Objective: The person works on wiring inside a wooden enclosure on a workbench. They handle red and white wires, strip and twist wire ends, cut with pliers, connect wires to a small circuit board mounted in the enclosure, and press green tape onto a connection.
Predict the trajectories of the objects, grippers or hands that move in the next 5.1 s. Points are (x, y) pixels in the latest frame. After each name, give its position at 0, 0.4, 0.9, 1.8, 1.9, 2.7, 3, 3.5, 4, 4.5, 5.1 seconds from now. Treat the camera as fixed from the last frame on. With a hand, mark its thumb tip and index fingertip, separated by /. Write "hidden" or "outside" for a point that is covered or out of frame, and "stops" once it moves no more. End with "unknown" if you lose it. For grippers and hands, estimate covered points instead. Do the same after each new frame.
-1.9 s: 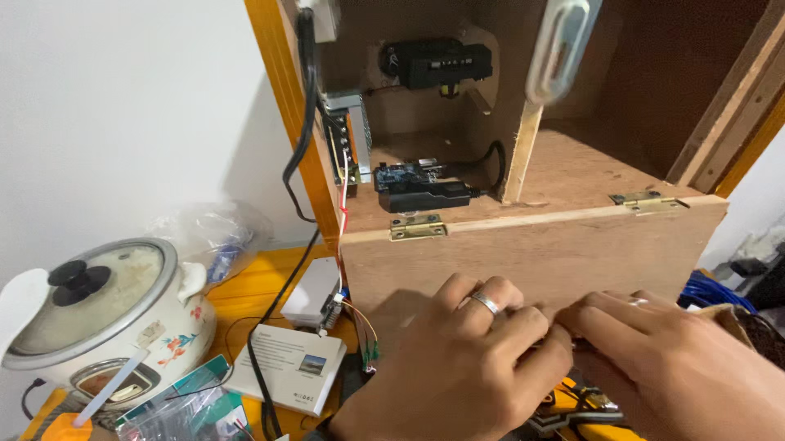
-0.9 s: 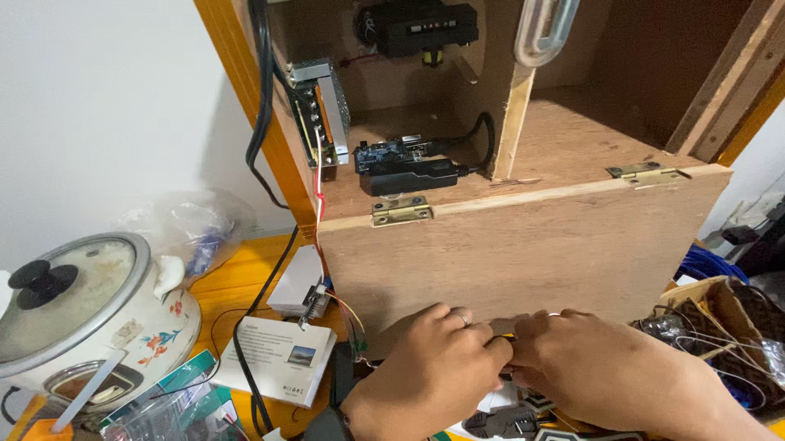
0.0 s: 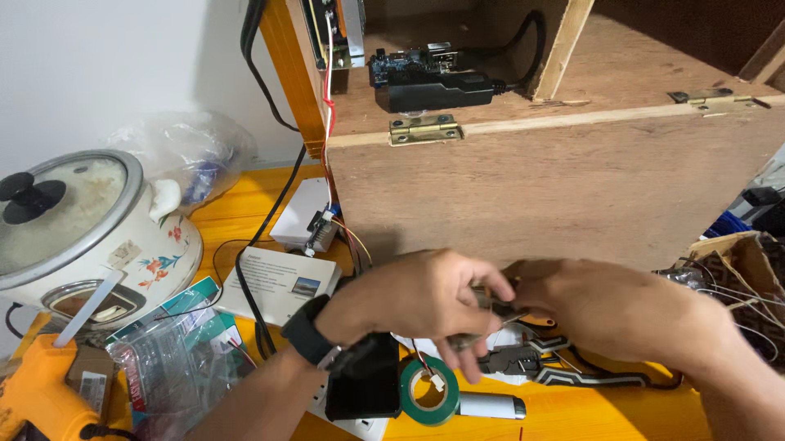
metal-tipped soldering iron: (505, 311) (510, 374) (513, 370) (510, 343) (500, 343) (512, 338) stops
left hand: (494, 326)/(501, 318) (516, 351)/(508, 364) (526, 348)/(509, 364) (471, 292)/(471, 300) (472, 283)/(477, 285) (492, 310)/(478, 296) (508, 317)/(474, 303) (478, 290)/(480, 277) (486, 283)/(463, 276) (434, 279)/(444, 263) (345, 189)/(332, 181)
right hand: (534, 314)/(516, 309) (554, 329)/(549, 336) (534, 335)/(526, 339) (567, 353)/(569, 351) (557, 361)/(564, 354) (678, 260)/(681, 244) (601, 285)/(601, 270) (574, 311)/(590, 302) (562, 305)/(569, 289) (581, 294)/(569, 279) (551, 306)/(554, 297)

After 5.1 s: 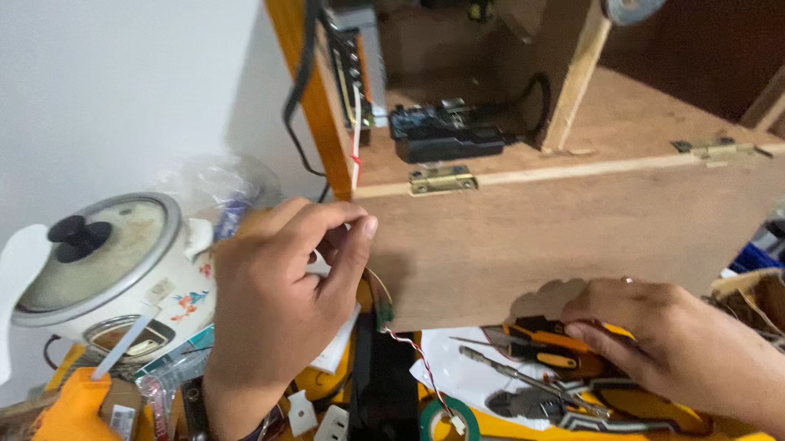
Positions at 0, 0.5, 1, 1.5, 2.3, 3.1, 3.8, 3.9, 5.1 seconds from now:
small black circuit board with attached wires: (355, 260) (358, 259) (384, 278) (390, 251) (373, 265) stops
left hand: (374, 228)/(362, 221) (372, 277)/(345, 229) (369, 302)/(389, 261) (379, 267)/(362, 254) (344, 260)/(345, 241) (450, 342)/(477, 335) (235, 352)/(246, 330) (174, 369)/(182, 348) (129, 350)/(130, 332)
right hand: (572, 340)/(575, 331) (555, 339)/(554, 326) (562, 346)/(563, 338) (557, 314)/(552, 300) (713, 274)/(692, 258) outside (495, 348)/(491, 337) (448, 363)/(445, 351) (299, 345)/(299, 344)

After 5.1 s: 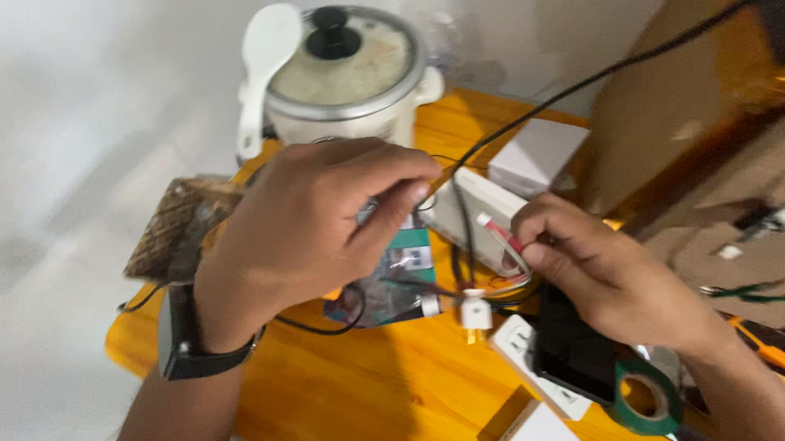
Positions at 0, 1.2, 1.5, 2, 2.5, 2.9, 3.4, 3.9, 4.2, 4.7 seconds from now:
red and white wire bundle with connectors: (505, 243) outside outside (745, 369) (678, 385) (643, 394) (612, 401) outside outside outside
left hand: (421, 194)/(427, 173) outside outside (671, 340)/(700, 321) (576, 338)/(574, 322) (566, 339)/(561, 323) (573, 350)/(564, 332) (759, 377)/(781, 360) outside outside
right hand: (531, 259)/(527, 258) outside outside outside outside outside outside outside outside outside

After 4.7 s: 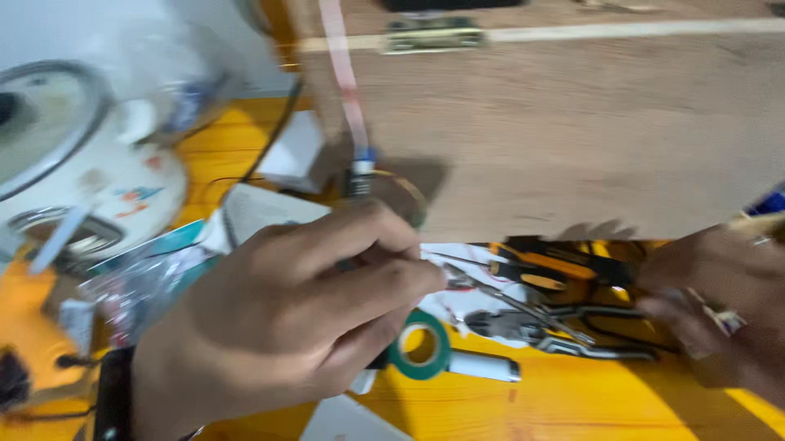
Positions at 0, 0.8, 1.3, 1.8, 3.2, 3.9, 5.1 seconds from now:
red and white wire bundle with connectors: (451, 279) (502, 262) (470, 265) (473, 258) (471, 243) (482, 247) (594, 262)
divided cardboard box of cables and parts: (742, 294) hidden hidden hidden hidden hidden (777, 356)
black smartphone: (369, 339) (369, 339) (350, 254) (289, 300) (189, 345) stops
flat white box with printed text and blue picture: (264, 218) (264, 218) (264, 218) (264, 218) (281, 229) (216, 137) (230, 247)
white paper sheet: (472, 282) (472, 282) (472, 282) (472, 282) (472, 282) (472, 282) (464, 302)
left hand: (410, 311)/(428, 285) (375, 317)/(362, 289) (404, 318)/(355, 276) (285, 351)/(254, 289) (273, 251)/(281, 205) (246, 184)/(177, 58) (404, 302)/(414, 293)
right hand: (650, 311)/(649, 279) (495, 270)/(489, 263) (466, 277)/(466, 268) (467, 269)/(458, 250) (450, 254)/(453, 245) (460, 259)/(467, 251) (613, 269)/(584, 262)

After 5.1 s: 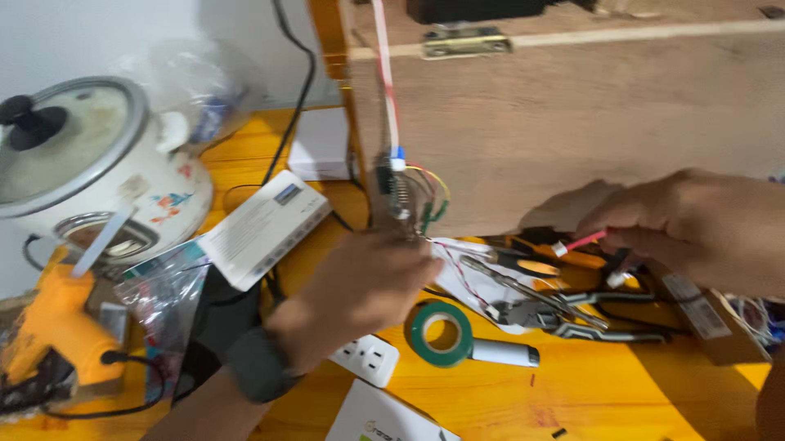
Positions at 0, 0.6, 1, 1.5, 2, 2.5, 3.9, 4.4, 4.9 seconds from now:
red and white wire bundle with connectors: (589, 241) (680, 205) (672, 186) (574, 245) (537, 258) (488, 268) (503, 217) (451, 237) (462, 225)
white paper sheet: (472, 282) (399, 244) (380, 221) (306, 199) (301, 200) (303, 223) stops
white Orange Pi box: (386, 419) (386, 419) (386, 419) (386, 419) (386, 419) (429, 437) (416, 374) stops
left hand: (417, 282)/(426, 274) (311, 234)/(323, 216) (276, 198)/(286, 176) (229, 165)/(235, 151) (258, 224)/(252, 188) (398, 417)/(411, 399) (390, 278)/(376, 248) (438, 254)/(440, 255) (410, 238)/(420, 252)
right hand: (606, 245)/(579, 242) (700, 214)/(664, 203) (709, 200)/(660, 182) (592, 253)/(579, 258) (557, 264)/(534, 249) (503, 284)/(473, 264) (526, 236)/(520, 225) (488, 265)/(475, 252) (500, 244)/(489, 232)

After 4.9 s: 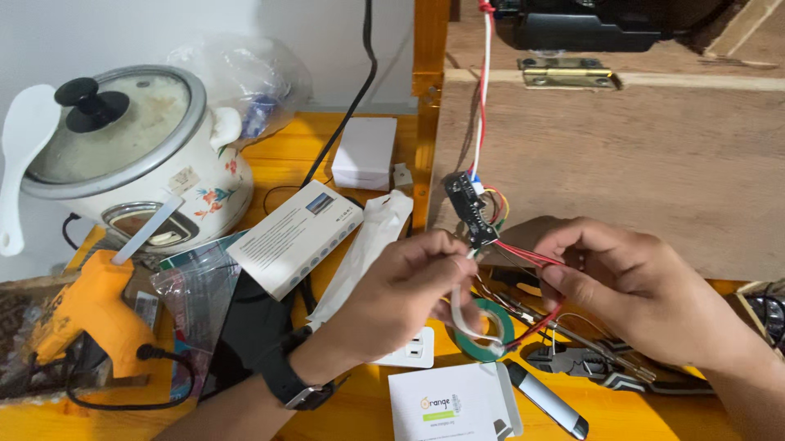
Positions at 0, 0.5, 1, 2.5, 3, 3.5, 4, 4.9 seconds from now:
red and white wire bundle with connectors: (515, 255) (499, 266) (481, 275) (373, 234) (391, 256) (461, 246) (347, 84) (389, 337)
gray and black cutting pliers: (601, 367) (601, 367) (601, 367) (601, 367) (601, 367) (601, 367) (601, 367) (614, 377)
left hand: (463, 264)/(471, 279) (449, 286)/(451, 277) (482, 281)/(467, 240) (369, 227)/(371, 232) (364, 241)/(382, 244) (427, 332)/(440, 314) (324, 209)/(328, 124) (431, 361)/(414, 352)
right hand: (551, 278)/(538, 263) (563, 279)/(549, 272) (525, 308)/(502, 294) (569, 291)/(549, 269) (615, 326)/(598, 293) (583, 355)/(571, 327) (550, 356)/(548, 334) (638, 413)/(633, 373)

